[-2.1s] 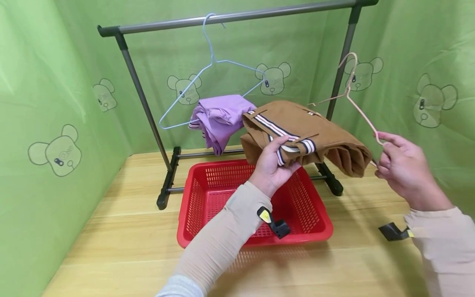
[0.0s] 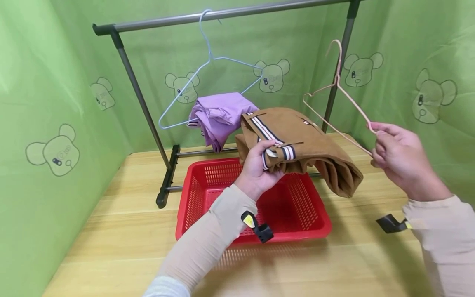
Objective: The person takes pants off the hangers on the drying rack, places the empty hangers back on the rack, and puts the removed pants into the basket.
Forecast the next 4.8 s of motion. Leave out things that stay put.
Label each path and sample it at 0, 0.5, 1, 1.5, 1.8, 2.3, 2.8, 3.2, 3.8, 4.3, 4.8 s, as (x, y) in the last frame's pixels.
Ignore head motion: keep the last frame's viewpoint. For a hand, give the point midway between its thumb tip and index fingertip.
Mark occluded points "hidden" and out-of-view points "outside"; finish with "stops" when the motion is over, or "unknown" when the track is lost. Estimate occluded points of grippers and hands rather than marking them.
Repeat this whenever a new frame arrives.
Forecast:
brown folded pants: (297, 144) (297, 148) (293, 154) (288, 159) (286, 161) (283, 163) (281, 165) (278, 168) (273, 173) (268, 179) (265, 183)
left hand: (287, 140) (286, 145) (281, 150) (277, 154) (274, 156) (271, 158) (268, 160) (265, 164) (257, 172) (253, 178) (250, 182)

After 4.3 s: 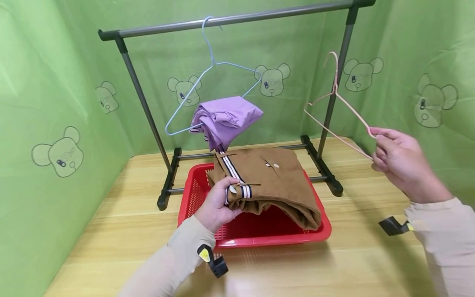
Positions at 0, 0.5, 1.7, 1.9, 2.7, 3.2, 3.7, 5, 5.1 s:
brown folded pants: (267, 181) (264, 186) (262, 190) (261, 191) (260, 193) (262, 195) (262, 196) stops
pink hanger: (336, 104) (337, 103) (333, 105) (332, 105) (329, 104) (325, 103) (323, 104) (312, 96) (311, 94)
left hand: (252, 180) (249, 184) (247, 181) (247, 187) (235, 175) (248, 174) (254, 182) (255, 193) (255, 193)
right hand: (379, 132) (378, 131) (375, 132) (373, 131) (371, 130) (367, 130) (364, 130) (354, 122) (354, 121)

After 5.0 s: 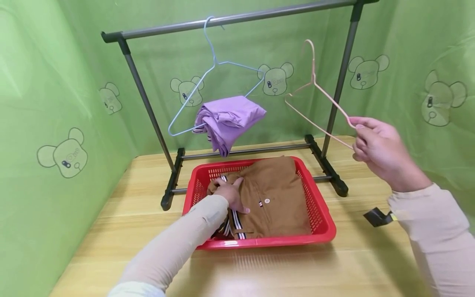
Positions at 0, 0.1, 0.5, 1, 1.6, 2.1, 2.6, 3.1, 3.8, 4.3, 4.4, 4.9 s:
pink hanger: (315, 95) (314, 93) (313, 89) (318, 83) (321, 80) (324, 75) (325, 66) (322, 60) (321, 53) (319, 63) (320, 64) (322, 66)
left hand: (257, 193) (258, 194) (258, 196) (258, 197) (255, 191) (245, 176) (225, 167) (210, 183) (205, 196) stops
right hand: (359, 121) (358, 120) (358, 116) (365, 111) (367, 109) (370, 105) (373, 97) (371, 92) (366, 82) (362, 89) (361, 90) (361, 96)

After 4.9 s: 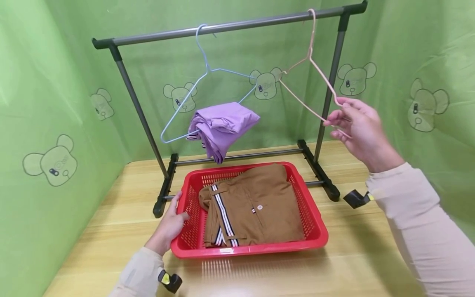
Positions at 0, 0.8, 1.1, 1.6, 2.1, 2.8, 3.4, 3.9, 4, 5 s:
left hand: (196, 202) (197, 202) (197, 201) (196, 202) (195, 201) (196, 201) (197, 201) (197, 200) (197, 200) (179, 162)
right hand: (347, 102) (351, 112) (366, 123) (359, 144) (343, 158) (312, 174) (308, 181) stops

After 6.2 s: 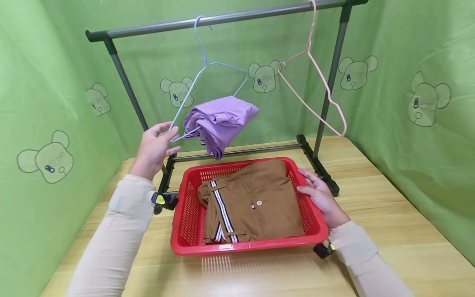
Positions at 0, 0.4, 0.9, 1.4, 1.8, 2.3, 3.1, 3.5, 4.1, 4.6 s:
light blue hanger: (206, 79) (207, 79) (207, 80) (205, 81) (205, 81) (204, 80) (200, 75) (199, 74) (195, 72) (193, 71)
purple folded pants: (220, 122) (220, 122) (219, 123) (218, 125) (217, 125) (218, 123) (215, 120) (215, 120) (211, 118) (210, 119)
left hand: (189, 126) (197, 124) (195, 121) (188, 117) (187, 118) (185, 117) (181, 114) (179, 115) (174, 114) (169, 118)

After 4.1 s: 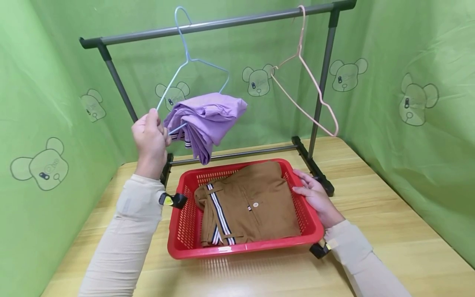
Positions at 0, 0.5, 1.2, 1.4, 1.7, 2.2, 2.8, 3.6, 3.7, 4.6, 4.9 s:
light blue hanger: (189, 76) (188, 75) (191, 83) (191, 84) (192, 86) (194, 89) (196, 91) (201, 93) (201, 93) (206, 92) (209, 93)
purple folded pants: (206, 121) (205, 122) (207, 129) (207, 130) (206, 132) (208, 135) (209, 136) (212, 139) (213, 139) (218, 138) (218, 139)
left hand: (169, 117) (165, 121) (166, 126) (167, 127) (167, 130) (169, 132) (171, 133) (175, 134) (175, 135) (180, 134) (183, 137)
right hand: (304, 177) (304, 177) (305, 175) (306, 171) (308, 169) (316, 160) (299, 149) (275, 143) (273, 143) (258, 132) (257, 127)

